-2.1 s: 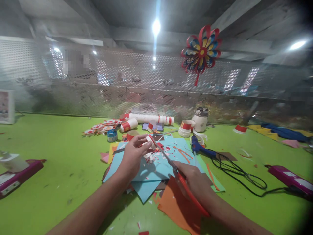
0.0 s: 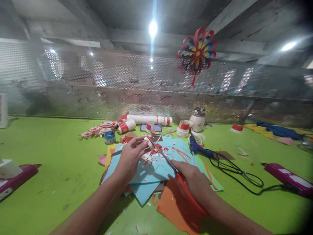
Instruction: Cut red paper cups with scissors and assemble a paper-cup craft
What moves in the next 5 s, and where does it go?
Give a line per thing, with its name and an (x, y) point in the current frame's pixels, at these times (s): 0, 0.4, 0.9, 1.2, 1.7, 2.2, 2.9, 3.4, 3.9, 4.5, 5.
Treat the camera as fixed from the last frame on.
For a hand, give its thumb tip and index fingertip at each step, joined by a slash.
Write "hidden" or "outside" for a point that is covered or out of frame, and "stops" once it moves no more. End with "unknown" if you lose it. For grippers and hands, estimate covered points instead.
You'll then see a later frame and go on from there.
right hand: (176, 173)/(168, 165) (176, 174)/(168, 170) (175, 174)/(167, 170) (176, 174)/(167, 169) (175, 175)/(165, 166) (175, 175)/(166, 168) (175, 175)/(165, 168) (178, 177)/(166, 166) (175, 175)/(168, 172) (176, 176)/(166, 167) (176, 172)/(167, 166)

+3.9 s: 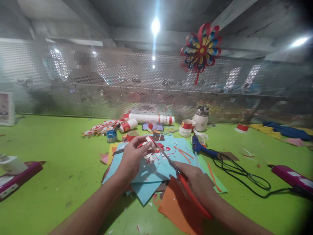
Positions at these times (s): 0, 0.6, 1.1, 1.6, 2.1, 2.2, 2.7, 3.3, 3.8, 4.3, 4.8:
right hand: (177, 176)/(170, 172) (178, 176)/(168, 166) (178, 172)/(169, 165) (178, 171)/(170, 167) (180, 173)/(172, 162) (180, 173)/(172, 162) (178, 174)/(170, 166) (178, 173)/(170, 163) (179, 172)/(172, 162) (178, 173)/(170, 164) (179, 173)/(169, 165)

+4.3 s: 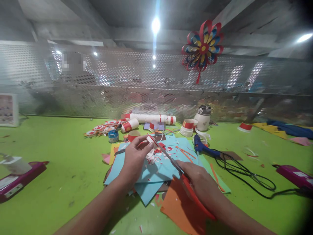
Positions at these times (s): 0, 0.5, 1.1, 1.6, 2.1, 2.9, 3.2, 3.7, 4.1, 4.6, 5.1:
red-handled scissors: (181, 172) (181, 173) (180, 172) (183, 171) (183, 172) (184, 173) (184, 172) (186, 158) (184, 159) stops
left hand: (155, 143)/(151, 137) (155, 143)/(151, 137) (154, 142)/(150, 137) (157, 144)/(152, 138) (156, 144)/(149, 136) (157, 145)/(151, 136) (158, 145)/(152, 136) (157, 144)/(150, 132) (145, 138)/(147, 137) (142, 137)/(151, 138) (146, 139)/(153, 137)

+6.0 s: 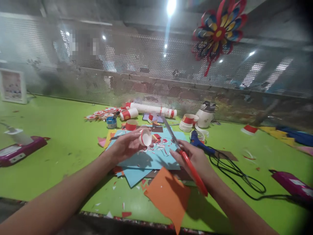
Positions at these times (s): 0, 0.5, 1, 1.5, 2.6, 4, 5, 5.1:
red-handled scissors: (179, 149) (174, 138) (176, 138) (182, 138) (173, 136) (171, 142) (169, 142) (168, 141)
cut red-and-white paper cup base: (146, 138) (148, 137) (155, 155) (158, 154) (158, 161) (144, 143) (143, 159) (143, 158)
left hand: (143, 134)/(151, 129) (153, 145)/(153, 127) (160, 156)/(167, 151) (159, 155)/(169, 151) (165, 173)/(172, 160) (146, 133)/(149, 144) (147, 156)/(146, 153) (142, 164)/(150, 151)
right hand: (172, 151)/(172, 144) (168, 137)/(169, 136) (169, 141)/(170, 134) (173, 137)/(174, 133) (170, 142)/(172, 134) (172, 145)/(174, 140) (169, 138)/(171, 135) (167, 141)/(168, 139)

